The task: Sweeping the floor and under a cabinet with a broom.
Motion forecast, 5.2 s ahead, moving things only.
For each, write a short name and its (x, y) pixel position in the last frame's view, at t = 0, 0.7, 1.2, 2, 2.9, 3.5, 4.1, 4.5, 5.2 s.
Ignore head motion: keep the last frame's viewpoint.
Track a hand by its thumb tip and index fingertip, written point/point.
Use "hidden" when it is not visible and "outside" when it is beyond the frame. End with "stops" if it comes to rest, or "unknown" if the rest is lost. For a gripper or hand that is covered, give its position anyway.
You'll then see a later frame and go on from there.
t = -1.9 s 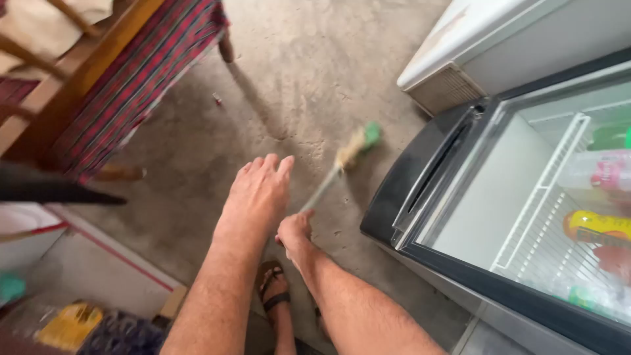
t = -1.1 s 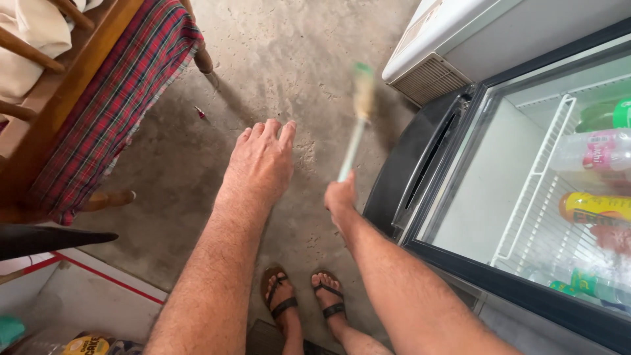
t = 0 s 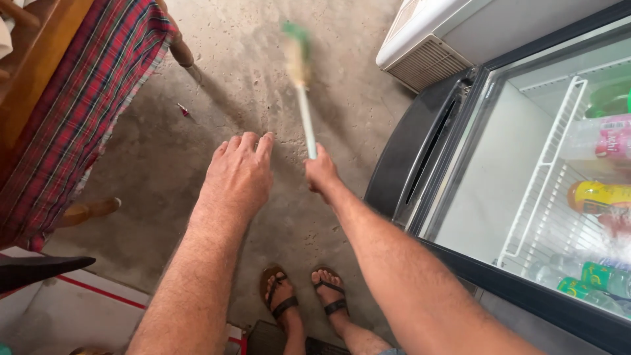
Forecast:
grass broom with pale handle and green tip: (304, 104) (282, 102) (279, 88) (288, 101) (291, 96) (294, 88) (289, 119) (251, 166) (254, 186)
left hand: (263, 169)/(265, 135) (251, 166)/(255, 133) (267, 124)/(262, 97) (270, 109)/(268, 87) (272, 121)/(268, 100) (259, 127)/(252, 105) (257, 122)/(252, 106) (252, 123)/(247, 107) (239, 124)/(233, 105)
right hand: (311, 165)/(314, 152) (276, 177)/(287, 157) (281, 155)/(284, 156) (297, 133)/(299, 143) (303, 131)/(306, 123) (322, 122)/(330, 123) (325, 139)/(335, 141) (291, 168)/(306, 166) (287, 180)/(302, 172)

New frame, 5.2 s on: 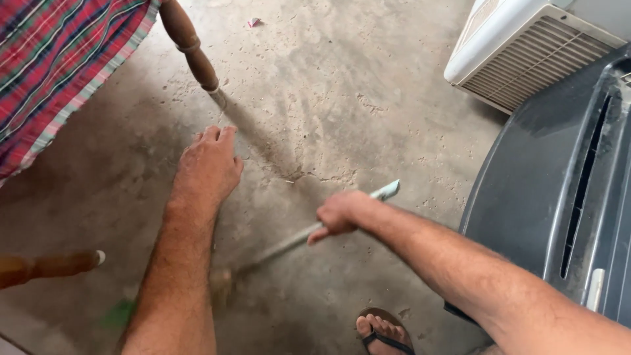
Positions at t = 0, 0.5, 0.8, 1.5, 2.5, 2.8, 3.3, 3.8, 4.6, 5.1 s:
grass broom with pale handle and green tip: (261, 259) (231, 229) (237, 137) (196, 137) (171, 180) (167, 200) (145, 191) (152, 185) (252, 229) (183, 279)
left hand: (238, 158)/(229, 129) (215, 166)/(205, 139) (205, 171)/(195, 141) (189, 180)/(175, 152) (160, 190)/(142, 162) (140, 197)/(119, 167) (129, 200)/(109, 173) (132, 199)/(117, 178) (150, 193)/(142, 174) (152, 201)/(136, 177)
right hand: (315, 251)/(340, 235) (290, 220)/(300, 209) (285, 175)/(299, 171) (255, 178)/(268, 172) (223, 198)/(236, 192) (225, 211)/(225, 200) (215, 205)/(214, 190) (208, 206)/(213, 194) (336, 194)/(325, 189) (235, 278)/(227, 263)

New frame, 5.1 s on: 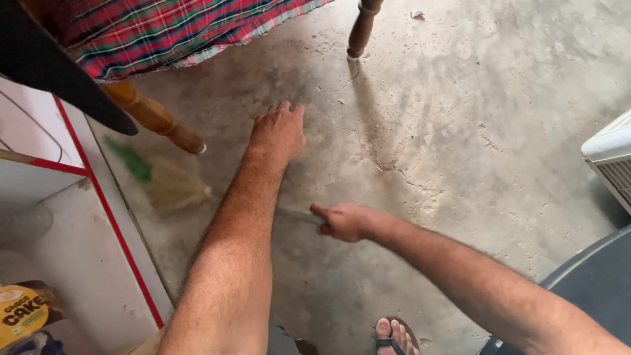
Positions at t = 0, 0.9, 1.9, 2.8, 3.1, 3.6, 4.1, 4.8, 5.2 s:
grass broom with pale handle and green tip: (281, 211) (337, 160) (202, 129) (295, 99) (289, 155) (277, 167) (342, 141) (384, 183) (374, 192)
left hand: (299, 136)/(296, 112) (291, 129)/(289, 110) (283, 133)/(277, 106) (282, 136)/(275, 106) (285, 138)/(277, 110) (278, 139)/(268, 111) (314, 137)/(305, 109) (338, 147)/(332, 120) (361, 141)/(361, 112)
right hand: (322, 233)/(318, 217) (425, 174)/(435, 162) (286, 154)/(289, 144) (332, 150)/(339, 136) (314, 167)/(313, 157) (315, 185)/(311, 167) (411, 193)/(413, 182) (478, 225)/(494, 227) (466, 219)/(469, 207)

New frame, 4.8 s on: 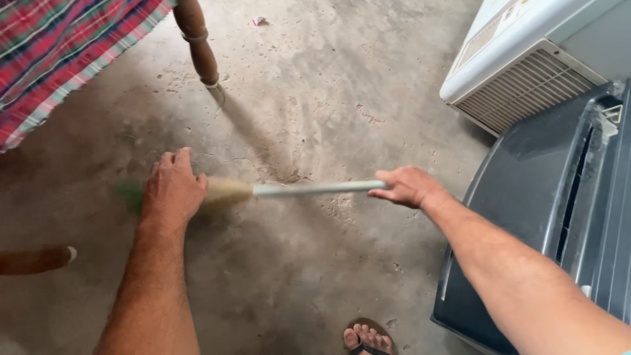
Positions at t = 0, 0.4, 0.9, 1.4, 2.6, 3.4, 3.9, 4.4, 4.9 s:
grass broom with pale handle and green tip: (276, 190) (268, 203) (329, 142) (319, 164) (394, 116) (361, 150) (320, 62) (279, 77) (297, 104)
small red and silver wrapper: (259, 21) (259, 21) (259, 21) (259, 21) (259, 21) (259, 21) (259, 21) (212, 17) hidden
left hand: (203, 177)/(185, 151) (227, 161)/(214, 131) (246, 144)/(236, 114) (252, 146)/(239, 115) (274, 143)/(262, 111) (290, 111)/(282, 76) (286, 113)/(278, 77) (294, 122)/(285, 87) (284, 115)/(276, 82)
right hand: (370, 195)/(384, 190) (359, 193)/(357, 181) (386, 173)/(382, 158) (373, 179)/(391, 181) (377, 159)/(378, 171) (331, 168)/(324, 173) (310, 107)/(320, 107) (290, 139)/(289, 139) (281, 154)/(288, 156)

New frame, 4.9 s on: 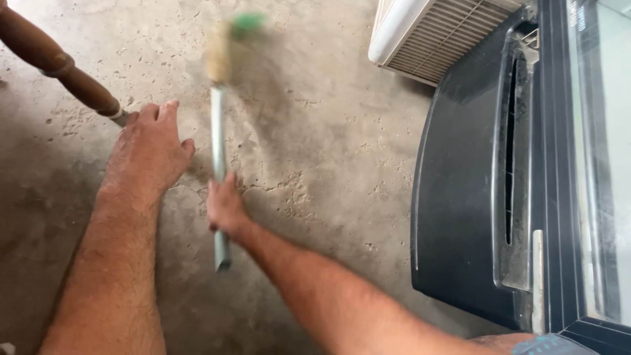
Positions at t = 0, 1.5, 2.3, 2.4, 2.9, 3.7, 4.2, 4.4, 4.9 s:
grass broom with pale handle and green tip: (217, 118) (284, 94) (254, 121) (255, 100) (223, 102) (200, 82) (189, 54) (186, 60) (174, 52)
left hand: (192, 143)/(172, 105) (176, 137)/(158, 103) (182, 136)/(162, 99) (179, 134)/(161, 99) (181, 116)/(155, 72) (157, 67)/(144, 30) (159, 42)/(139, 7) (161, 39)/(139, 3) (160, 41)/(139, 9)
right hand: (216, 180)/(226, 177) (344, 136)/(353, 118) (303, 142)/(318, 137) (303, 137)/(319, 140) (283, 130)/(304, 130) (269, 99)/(260, 84) (250, 49)/(240, 44) (237, 54)/(225, 55) (224, 52)/(208, 46)

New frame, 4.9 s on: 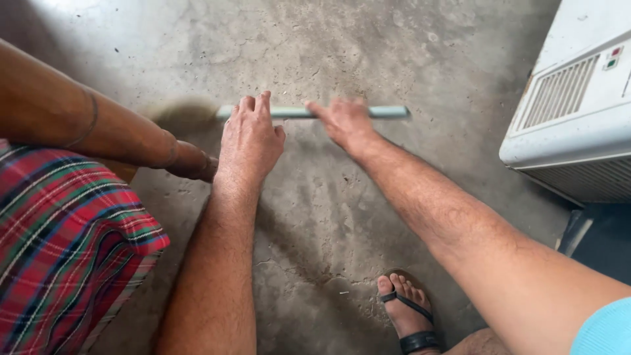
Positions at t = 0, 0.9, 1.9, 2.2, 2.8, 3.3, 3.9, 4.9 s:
grass broom with pale handle and green tip: (278, 112) (278, 76) (343, 68) (299, 141) (321, 69) (302, 104) (293, 117) (308, 67)
left hand: (276, 130)/(261, 93) (265, 124)/(250, 88) (267, 126)/(251, 87) (268, 126)/(252, 89) (266, 132)/(250, 94) (267, 131)/(257, 97) (265, 130)/(257, 98) (252, 108)/(236, 70)
right hand: (330, 119)/(312, 106) (339, 124)/(334, 106) (388, 123)/(396, 113) (376, 153)/(382, 151) (370, 119)/(381, 114) (366, 135)/(381, 128) (359, 145)/(374, 137) (370, 111)/(382, 114)

